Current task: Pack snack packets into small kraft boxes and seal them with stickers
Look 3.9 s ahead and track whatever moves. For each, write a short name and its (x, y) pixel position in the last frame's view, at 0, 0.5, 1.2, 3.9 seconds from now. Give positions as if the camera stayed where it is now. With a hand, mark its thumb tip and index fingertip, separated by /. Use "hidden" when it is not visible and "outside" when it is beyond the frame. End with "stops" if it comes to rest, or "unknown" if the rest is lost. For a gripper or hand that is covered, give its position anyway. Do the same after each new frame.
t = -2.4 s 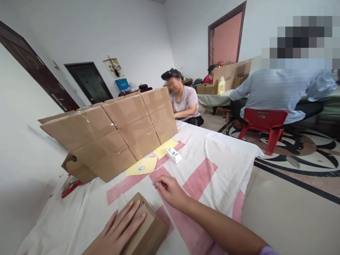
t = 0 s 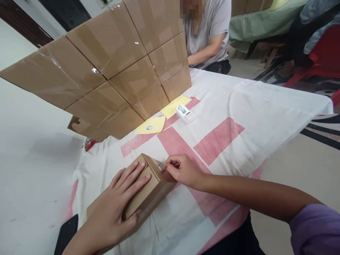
small kraft box: (138, 193) (139, 192) (146, 186) (202, 66)
left hand: (134, 205)/(149, 175) (135, 205)/(149, 175) (136, 204)/(148, 176) (76, 154)/(77, 153)
right hand: (167, 167)/(164, 171) (166, 168)/(159, 169) (167, 162)/(160, 162) (97, 141)/(90, 134)

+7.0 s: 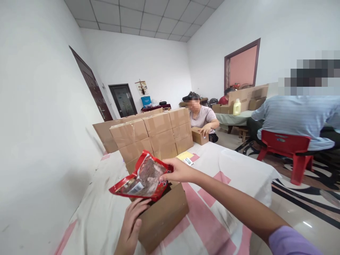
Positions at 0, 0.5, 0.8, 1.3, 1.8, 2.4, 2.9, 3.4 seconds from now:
red snack packet: (144, 179) (147, 194) (152, 198) (159, 204) (159, 204) (159, 204) (159, 204) hidden
left hand: (140, 218)/(146, 208) (135, 222)/(137, 223) (137, 220)/(139, 220) (138, 225)/(138, 222) (150, 221)/(154, 208) (151, 223)/(156, 209) (149, 223)/(154, 210) (142, 211)/(139, 201)
right hand: (157, 182)/(160, 175) (162, 192)/(160, 188) unknown

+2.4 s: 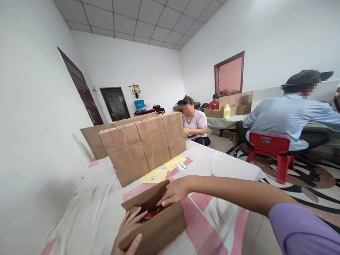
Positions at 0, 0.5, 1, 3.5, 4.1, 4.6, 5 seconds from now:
small kraft box: (155, 220) (154, 219) (155, 217) (151, 207) stops
left hand: (141, 233)/(147, 217) (139, 233)/(145, 219) (131, 221)/(129, 210) (154, 226)/(149, 209) stops
right hand: (164, 209)/(160, 213) (163, 203)/(153, 204) (167, 199)/(164, 181) (180, 160)/(181, 161) (182, 164)/(183, 164) (183, 164)/(183, 165) unknown

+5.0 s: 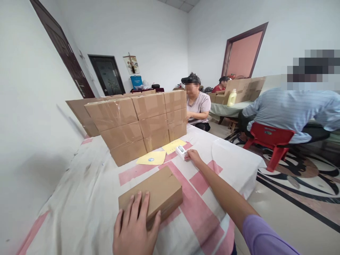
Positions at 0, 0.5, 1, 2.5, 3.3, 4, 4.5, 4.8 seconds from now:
piece of clear tape: hidden hidden hidden hidden (183, 160) (145, 187) (146, 185) (142, 186)
left hand: (153, 211)/(147, 194) (152, 212)/(146, 193) (154, 211)/(147, 193) (151, 214)/(145, 192) (142, 214)/(143, 196) (175, 218)/(157, 199) (174, 214)/(157, 199) (173, 213)/(157, 199)

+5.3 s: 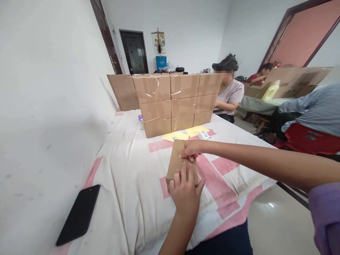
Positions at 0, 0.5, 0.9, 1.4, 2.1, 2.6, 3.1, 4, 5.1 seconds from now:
small kraft box: (182, 164) (186, 163) (184, 162) (189, 175) (194, 165) (189, 167) stops
piece of clear tape: (181, 156) (186, 160) (186, 159) (186, 171) stops
blue and white sticker: hidden hidden hidden hidden (174, 138) (174, 138) (175, 138) (174, 126) (180, 122)
stack of blue and white stickers: (175, 138) (175, 138) (175, 138) (175, 138) (174, 138) (174, 138) (175, 138) (174, 126) (181, 122)
left hand: (202, 177)/(191, 166) (201, 178)/(194, 167) (197, 177)/(194, 166) (179, 184)/(179, 175) (182, 158)/(185, 155) (173, 135)/(172, 135) (173, 139)/(174, 137) (171, 126)/(172, 128) (177, 125)/(178, 122)
right hand: (180, 159)/(188, 158) (201, 157)/(206, 156) (196, 160)/(186, 160) (199, 132)/(196, 133) (176, 138)/(175, 139) (178, 138)/(175, 138) (178, 138)/(176, 139) (175, 127)/(175, 125) (183, 121)/(181, 120)

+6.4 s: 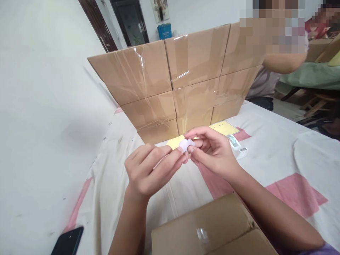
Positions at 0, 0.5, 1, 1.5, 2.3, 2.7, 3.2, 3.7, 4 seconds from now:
blue and white sticker: (184, 146) (181, 146) (180, 148) (182, 147) (167, 136) (163, 135) (205, 176) outside outside
stack of blue and white stickers: (186, 145) (183, 145) (183, 145) (184, 144) (188, 135) (193, 145) (201, 152) (223, 169) (223, 169)
left hand: (180, 154)/(179, 154) (174, 152)/(178, 156) (176, 150)/(179, 153) (177, 145)/(178, 151) (164, 136)/(165, 140) (160, 135)/(162, 138) (203, 171)/(199, 177) outside outside
right hand: (188, 148)/(186, 139) (185, 150)/(182, 135) (183, 150)/(181, 136) (183, 148)/(181, 136) (190, 137)/(186, 138) (198, 145)/(193, 145) (207, 186)/(203, 181) outside unknown

